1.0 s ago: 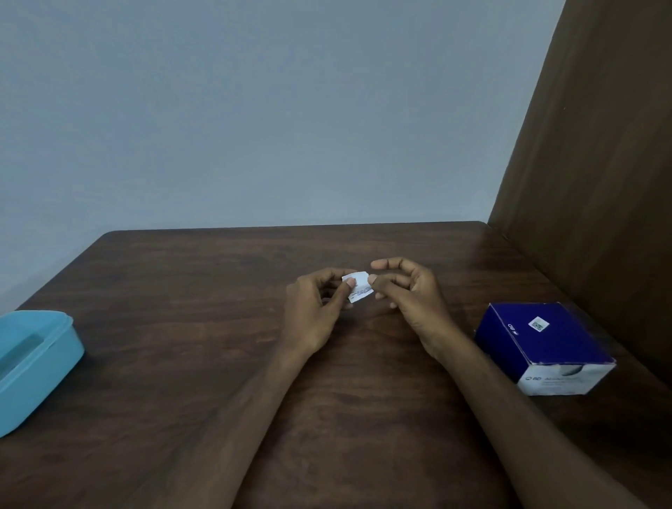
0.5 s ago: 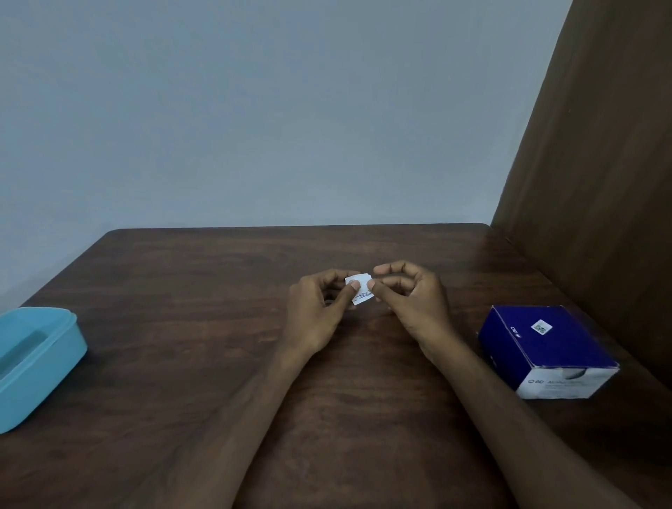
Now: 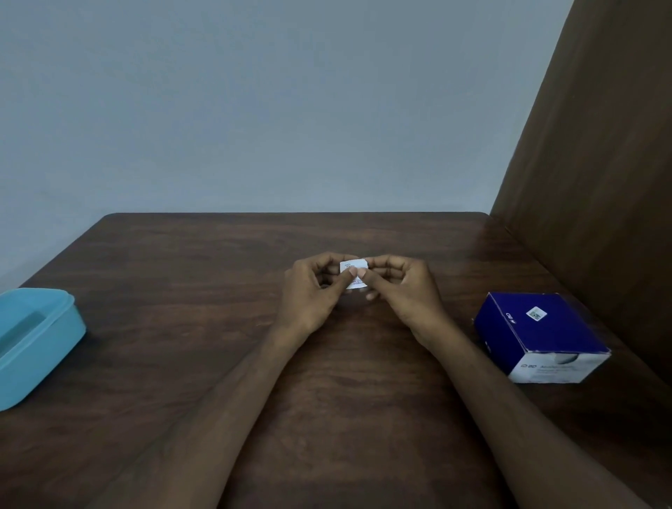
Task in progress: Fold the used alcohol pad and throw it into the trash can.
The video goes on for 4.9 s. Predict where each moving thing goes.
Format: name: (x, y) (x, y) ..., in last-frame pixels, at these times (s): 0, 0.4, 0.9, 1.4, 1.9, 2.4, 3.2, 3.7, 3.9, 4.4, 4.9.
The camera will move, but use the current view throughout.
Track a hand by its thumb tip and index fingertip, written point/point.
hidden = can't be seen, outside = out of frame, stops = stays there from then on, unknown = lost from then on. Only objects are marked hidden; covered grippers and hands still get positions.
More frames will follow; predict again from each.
small white alcohol pad: (354, 273) (360, 272) (361, 279) (358, 263) (362, 270) (357, 272) (359, 280) (358, 272) (359, 278) (359, 287) (381, 331)
left hand: (353, 269)/(355, 260) (353, 276)/(353, 268) (352, 268)/(354, 277) (351, 269)/(352, 264) (356, 269)/(357, 267) (351, 270)/(354, 271) (346, 273)/(354, 273) (352, 265)/(352, 272) (356, 269)/(354, 270) (337, 291)/(319, 262) (329, 351)/(303, 313)
right hand: (358, 269)/(363, 266) (368, 271)/(366, 260) (370, 269)/(366, 270) (356, 268)/(360, 262) (360, 274)/(364, 270) (356, 274)/(361, 270) (362, 271)/(359, 276) (358, 271)/(362, 260) (361, 270)/(362, 276) (359, 289)/(354, 282) (384, 334)/(376, 329)

